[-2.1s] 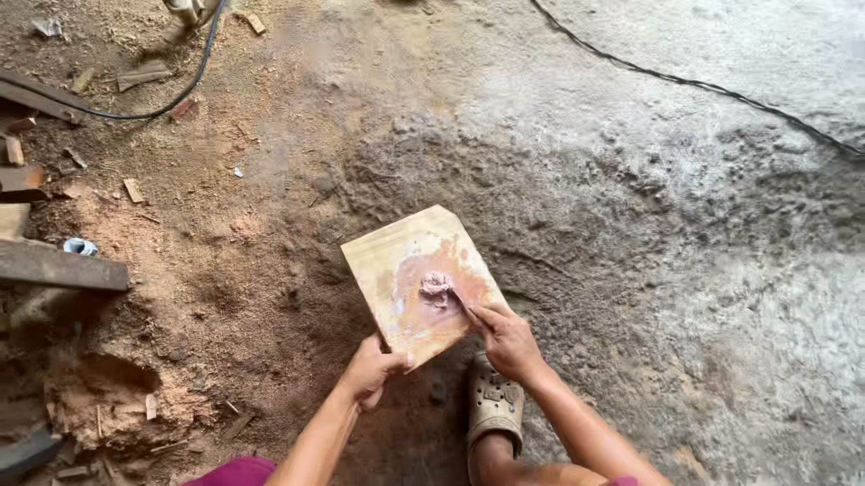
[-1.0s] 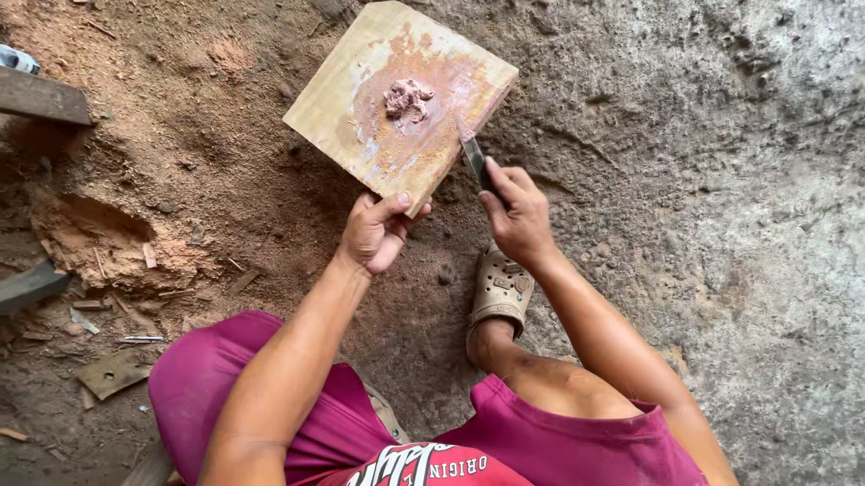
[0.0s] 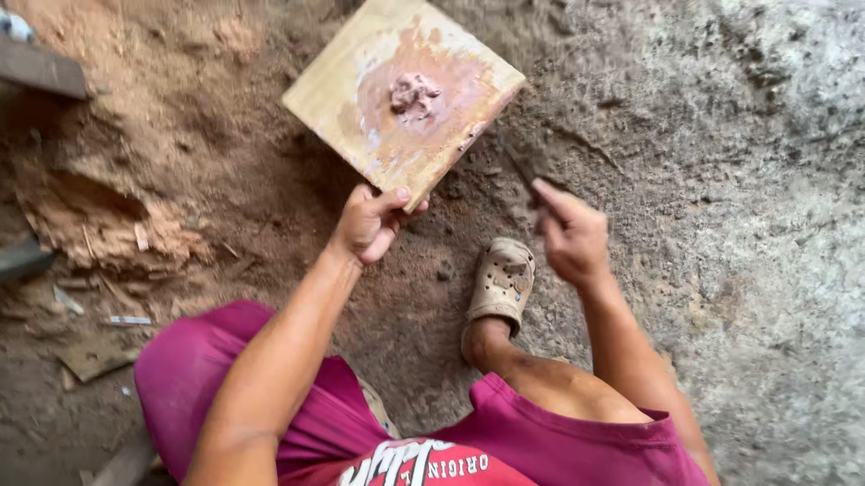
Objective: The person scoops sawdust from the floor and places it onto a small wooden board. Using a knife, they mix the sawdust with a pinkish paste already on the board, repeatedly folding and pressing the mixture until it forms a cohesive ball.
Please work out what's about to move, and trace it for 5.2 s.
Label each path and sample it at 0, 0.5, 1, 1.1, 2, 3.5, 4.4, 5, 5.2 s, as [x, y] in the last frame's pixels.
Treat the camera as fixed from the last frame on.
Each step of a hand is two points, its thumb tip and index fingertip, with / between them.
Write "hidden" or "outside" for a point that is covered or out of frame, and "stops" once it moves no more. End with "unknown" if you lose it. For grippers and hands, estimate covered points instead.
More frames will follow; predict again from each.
small wooden board: [404, 97] [399, 107] [437, 67] [449, 41] [470, 42] [465, 27] [484, 38] [462, 54] [439, 39]
knife: [527, 182] [483, 191] [503, 101] [498, 84] [527, 73] [521, 62] [544, 67] [534, 88] [509, 67]
lump of pink paste: [414, 96] [416, 108] [458, 79] [465, 59] [490, 51] [478, 43] [505, 43] [491, 56] [467, 43]
left hand: [403, 192]/[414, 182] [409, 204]/[414, 192] [437, 171]/[441, 151] [441, 153]/[445, 135] [68, 196]/[68, 182] [293, 84]/[298, 81] [107, 165]/[117, 165] [115, 205]/[108, 185] [112, 194]/[109, 181]
right hand: [539, 200]/[528, 179] [512, 209]/[498, 188] [529, 135]/[510, 98] [510, 121]/[508, 116] [530, 107]/[542, 118] [532, 105]/[530, 75] [551, 118]/[553, 93] [540, 124]/[538, 110] [519, 115]/[517, 87]

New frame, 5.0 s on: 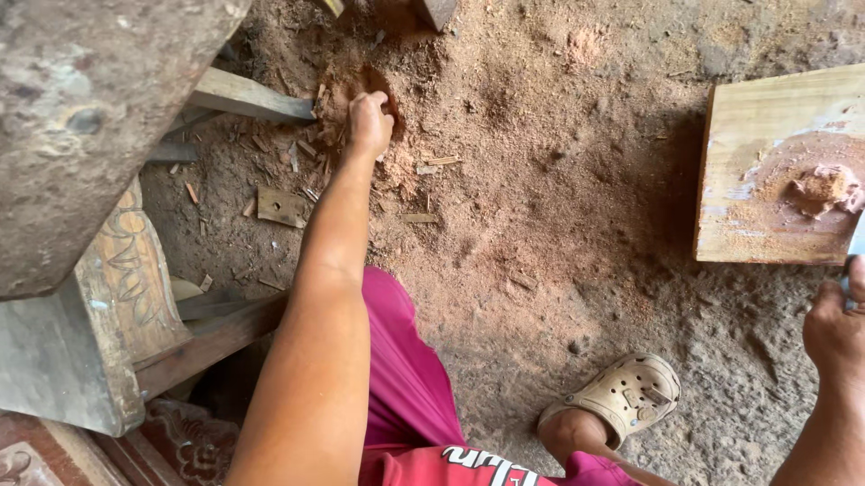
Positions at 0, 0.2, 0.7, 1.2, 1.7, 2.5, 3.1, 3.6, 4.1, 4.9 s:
small wooden board: [789, 167] [793, 147] [819, 142] [854, 167] [850, 167] [798, 177] [686, 210] [659, 216] [660, 224] [652, 238]
knife: [856, 248] [860, 219] outside outside outside outside [722, 290] [702, 276] [685, 295] [682, 304]
lump of pink paste: [826, 189] [825, 169] [830, 167] [851, 183] [861, 186] [823, 173] [699, 236] [682, 244] [680, 259] [683, 272]
left hand: [380, 114]/[385, 96] [384, 104]/[386, 93] [387, 90]/[390, 83] [630, 122]/[636, 121] outside/[849, 169] [722, 225]/[696, 198] [617, 282]/[618, 247] [588, 283]/[588, 253] [592, 285]/[599, 253] [590, 291]/[600, 261]
right hand: [831, 287]/[839, 271] [829, 270]/[851, 243] [842, 266]/outside [861, 272]/outside [861, 274]/outside outside [716, 320]/[725, 295] [702, 313]/[700, 296] [700, 317]/[696, 299] [706, 327]/[707, 296]

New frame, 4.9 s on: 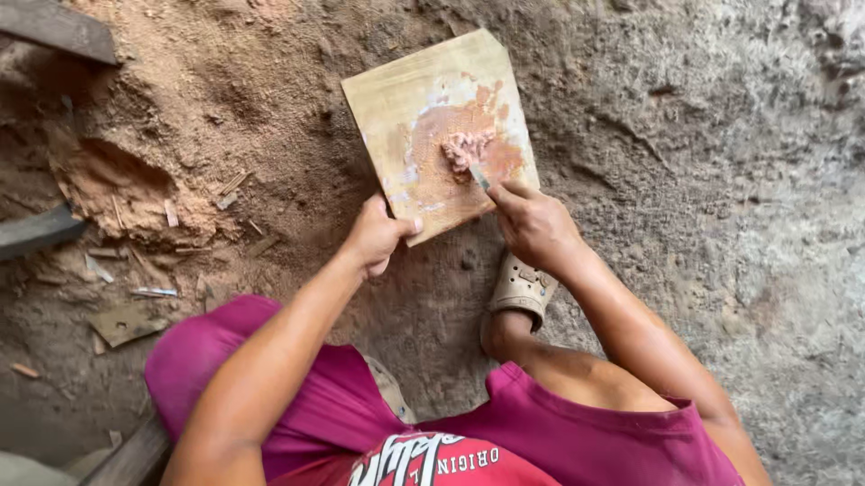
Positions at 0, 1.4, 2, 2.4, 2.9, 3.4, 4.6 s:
small wooden board: [442, 134] [443, 124] [439, 99] [440, 117] [438, 119] [440, 118] [435, 110]
knife: [481, 180] [478, 188] [492, 159] [482, 170] [513, 151] [475, 177] [481, 135]
lump of pink paste: [465, 151] [466, 145] [467, 125] [466, 138] [468, 136] [460, 141] [452, 131]
right hand: [508, 188]/[495, 161] [501, 191]/[488, 168] [505, 190]/[491, 163] [507, 185]/[497, 168] [526, 169]/[520, 158] [497, 194]/[490, 182] [494, 180]/[484, 166]

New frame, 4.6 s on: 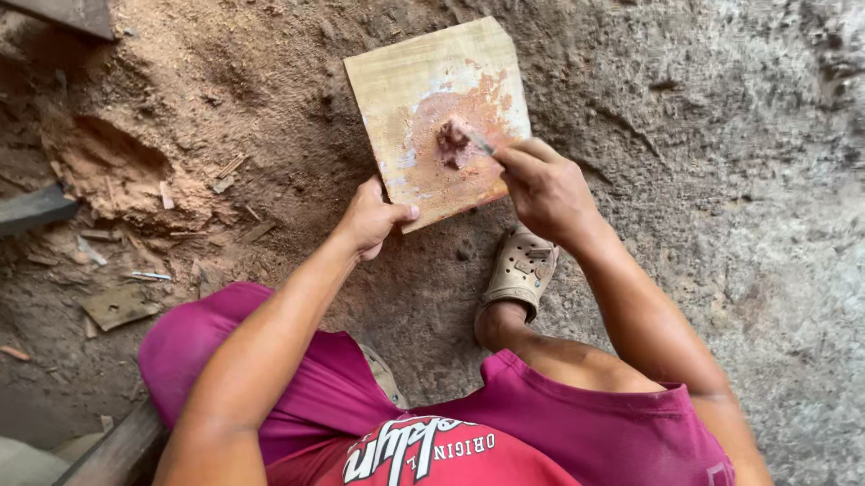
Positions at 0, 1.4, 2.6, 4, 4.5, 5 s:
knife: [482, 144] [469, 188] [475, 189] [498, 176] [492, 174] [476, 170]
right hand: [494, 188]/[484, 174] [494, 196]/[481, 181] [500, 192]/[487, 171] [511, 198]/[507, 180] [507, 196]/[504, 176] [505, 193]/[490, 176]

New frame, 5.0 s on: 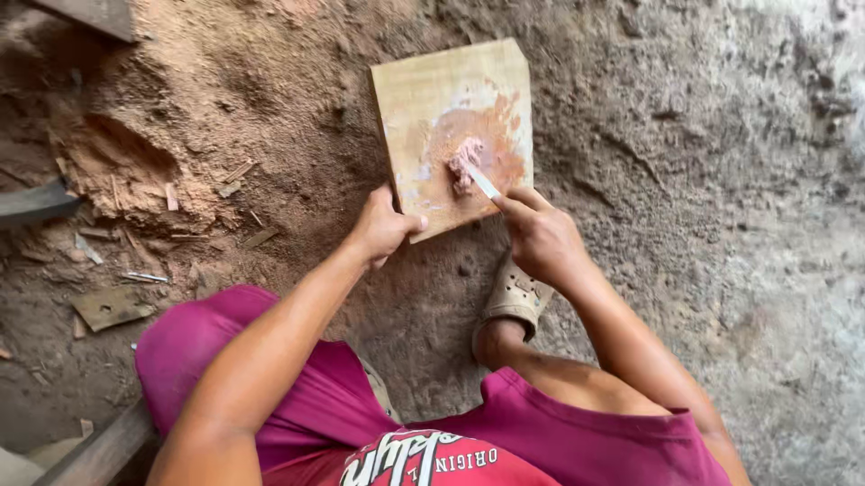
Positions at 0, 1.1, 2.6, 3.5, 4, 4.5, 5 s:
knife: [484, 184] [502, 191] [507, 189] [493, 184] [517, 194] [517, 193] [524, 167]
lump of pink paste: [466, 162] [469, 160] [479, 157] [476, 149] [481, 154] stops
left hand: [422, 214]/[416, 185] [427, 225]/[424, 200] [429, 221]/[428, 193] [425, 216]/[419, 191] [430, 219]/[429, 188] [432, 223]/[433, 192] [435, 230]/[432, 198]
right hand: [513, 207]/[498, 190] [520, 213]/[508, 197] [521, 212]/[509, 189] [516, 210]/[503, 188] [533, 210]/[532, 192] [530, 215]/[522, 201] [535, 210]/[529, 187]

